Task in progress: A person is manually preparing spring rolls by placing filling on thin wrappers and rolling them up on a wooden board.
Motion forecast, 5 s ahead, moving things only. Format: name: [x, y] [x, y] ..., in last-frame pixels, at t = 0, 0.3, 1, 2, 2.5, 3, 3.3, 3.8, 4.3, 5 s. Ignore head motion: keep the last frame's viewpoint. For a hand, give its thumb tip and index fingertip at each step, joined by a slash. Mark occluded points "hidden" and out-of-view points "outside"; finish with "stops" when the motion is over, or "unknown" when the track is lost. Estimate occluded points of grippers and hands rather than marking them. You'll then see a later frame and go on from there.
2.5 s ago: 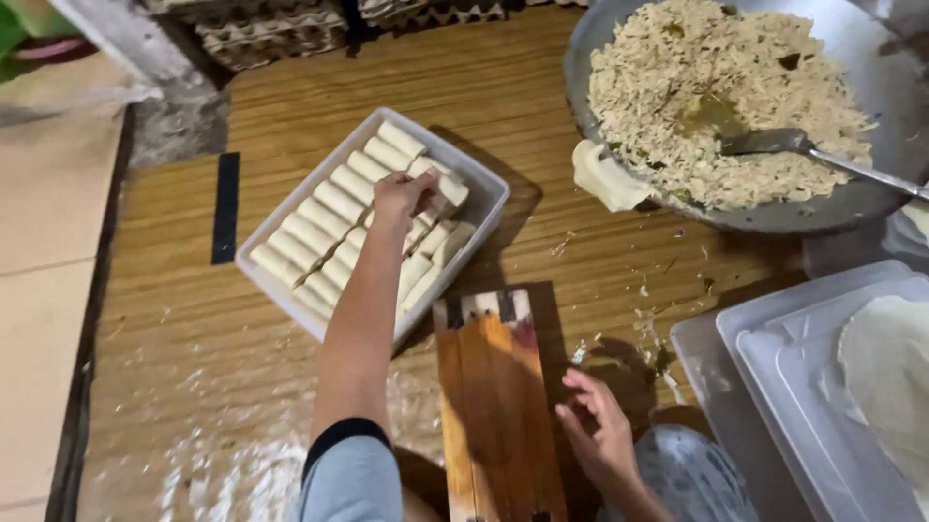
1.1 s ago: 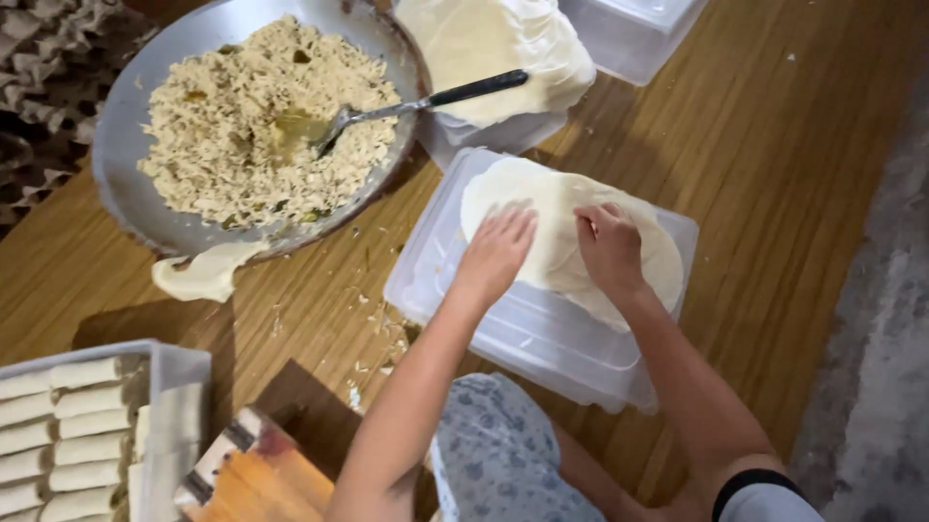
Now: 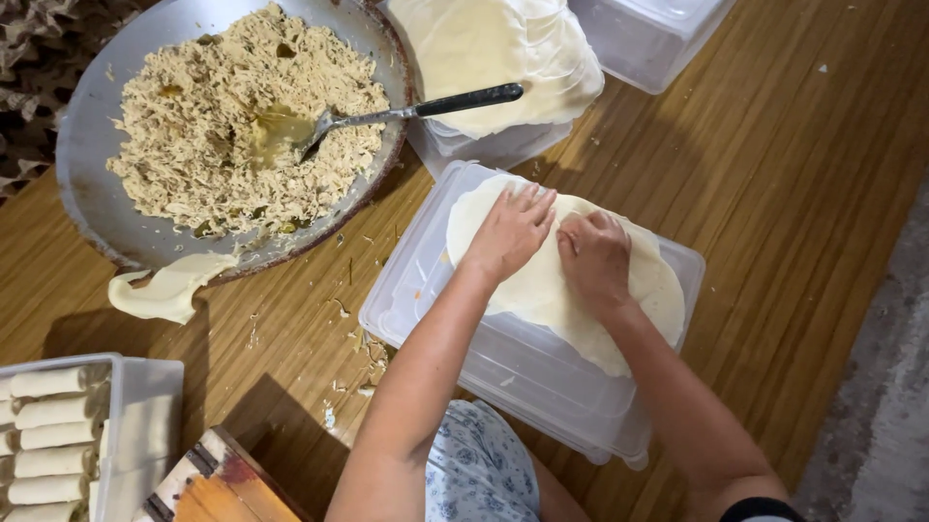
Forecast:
thin round wrapper (rolled into a spring roll): [552, 268] [554, 270] [515, 270] outside outside outside outside outside outside outside
left hand: [541, 222]/[551, 214] [542, 222]/[557, 211] [511, 264]/[511, 259] outside outside outside outside outside outside outside
right hand: [562, 235]/[566, 230] [564, 233]/[569, 236] [533, 266]/[531, 263] outside outside outside outside outside outside outside

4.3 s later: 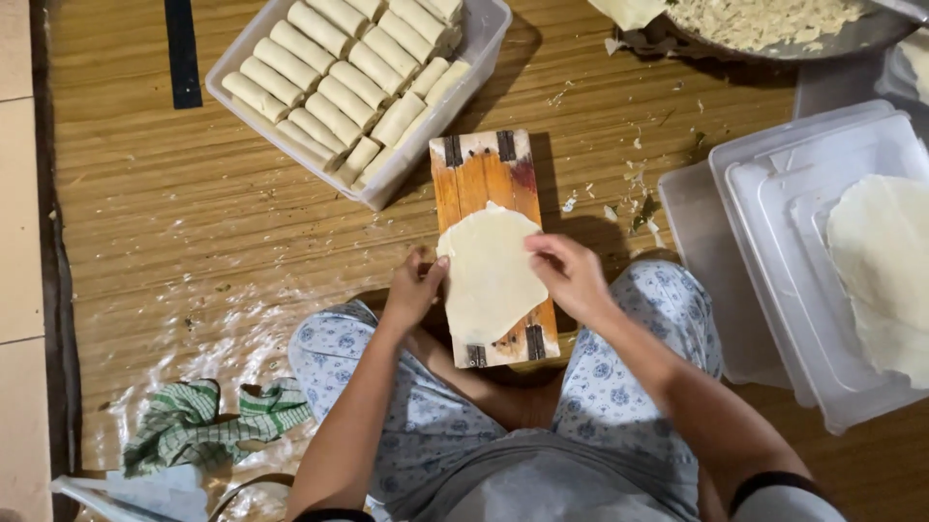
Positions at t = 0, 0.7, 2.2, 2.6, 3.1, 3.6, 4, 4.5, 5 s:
thin round wrapper (rolled into a spring roll): [491, 273] [555, 330] [495, 208] [499, 236] [504, 249] [491, 241] stops
pinch of shredded filling: hidden hidden hidden hidden hidden hidden hidden [702, 36] [744, 5]
left hand: [450, 262]/[425, 250] [505, 278]/[528, 272] [449, 238]/[465, 216] [460, 283]/[467, 255] [453, 288]/[456, 245] [445, 217]/[431, 234] [428, 203]/[427, 216] [428, 201]/[428, 209] [426, 202]/[425, 208]
right hand: [535, 259]/[525, 245] [583, 278]/[575, 315] [554, 229]/[532, 219] [554, 263]/[543, 253] [548, 313]/[539, 276] [736, 23]/[727, 39] [709, 57]/[704, 47] [733, 39]/[688, 31] [748, 17]/[738, 9]

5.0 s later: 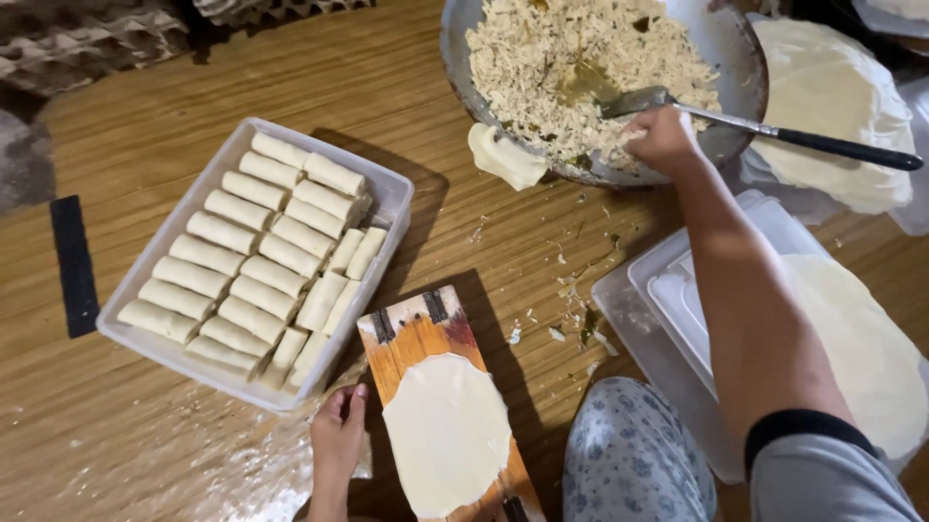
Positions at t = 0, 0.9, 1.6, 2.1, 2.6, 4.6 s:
pinch of shredded filling: [627, 138] [437, 461] [435, 463] [438, 469] [442, 468] [448, 469]
left hand: [361, 390]/[361, 390] [409, 472]/[406, 461] [427, 481]/[421, 481] [426, 481]/[422, 477] [423, 482]/[422, 479] [447, 492]/[432, 445]
right hand: [634, 148]/[623, 140] [465, 457]/[443, 451] [457, 457]/[456, 458] [451, 452]/[442, 452] [457, 450]/[443, 424] [531, 405]/[494, 395]

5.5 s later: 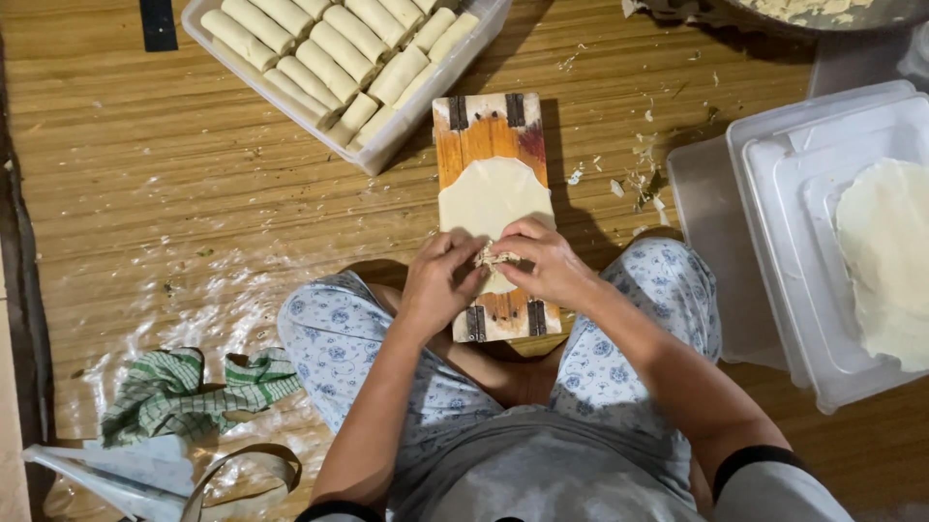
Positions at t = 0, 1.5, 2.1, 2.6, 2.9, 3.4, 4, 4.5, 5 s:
thin round wrapper (rolled into a spring roll): [495, 220] [497, 214] [492, 214] [491, 213] [492, 212] [476, 220] [481, 212] [474, 214] [469, 212]
left hand: [485, 272]/[485, 245] [484, 251]/[480, 248] [527, 301]/[522, 250] [535, 301]/[518, 249] [527, 292]/[525, 248] [507, 291]/[515, 241] [525, 281]/[504, 238] [480, 273]/[432, 226] [444, 260]/[436, 265]
right hand: [501, 264]/[496, 254] [517, 245]/[517, 233] [520, 245]/[518, 231] [527, 235]/[519, 227] [536, 302]/[552, 268] [516, 319]/[540, 281] [544, 314]/[553, 279] [482, 261]/[482, 254] [464, 259]/[468, 260]

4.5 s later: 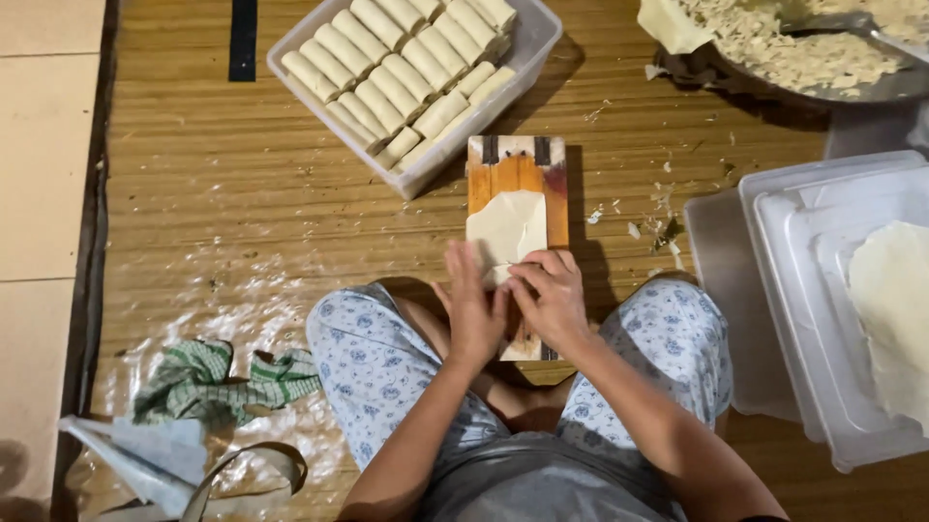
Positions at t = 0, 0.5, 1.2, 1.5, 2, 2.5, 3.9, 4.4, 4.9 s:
thin round wrapper (rolled into a spring roll): [507, 236] [501, 235] [502, 235] [504, 233] [503, 230] [516, 234] [511, 234] [514, 237] [526, 235]
left hand: [509, 289]/[468, 243] [476, 276]/[468, 281] [512, 280]/[511, 272] [512, 282]/[512, 274] [534, 284]/[518, 262] [536, 284]/[518, 260] [504, 274]/[505, 267] [522, 286]/[514, 267] [524, 287]/[523, 268]
right hand: [512, 278]/[512, 271] [494, 277]/[498, 278] [501, 236]/[505, 210] [506, 240]/[510, 219] [502, 223]/[505, 220] [552, 226]/[558, 221] [511, 229]/[516, 230] [521, 236]/[523, 232] [538, 292]/[541, 268]

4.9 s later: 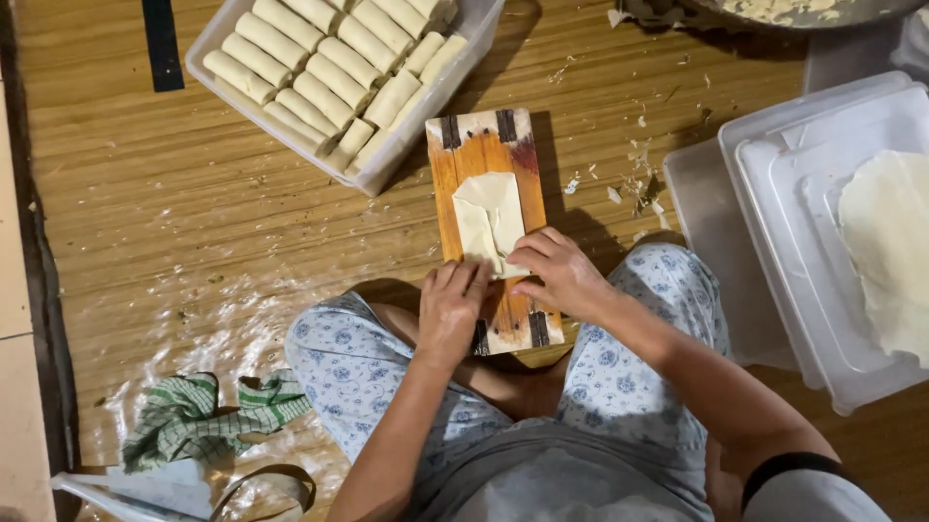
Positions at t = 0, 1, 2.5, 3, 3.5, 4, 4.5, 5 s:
thin round wrapper (rolled into a spring roll): [491, 228] [480, 213] [479, 190] [481, 178] [481, 142] [477, 156] [499, 314] [500, 319]
left hand: [495, 285]/[491, 265] [477, 246]/[474, 234] [466, 192]/[457, 188] [474, 211]/[469, 164] [467, 146]/[462, 114] [468, 168]/[471, 143] [494, 323]/[489, 290] [489, 334]/[487, 298]
right hand: [510, 286]/[511, 261] [502, 249]/[503, 235] [499, 195]/[497, 188] [494, 205]/[492, 167] [487, 145]/[482, 131] [491, 167]/[481, 147] [510, 325]/[507, 297] [492, 336]/[493, 301]

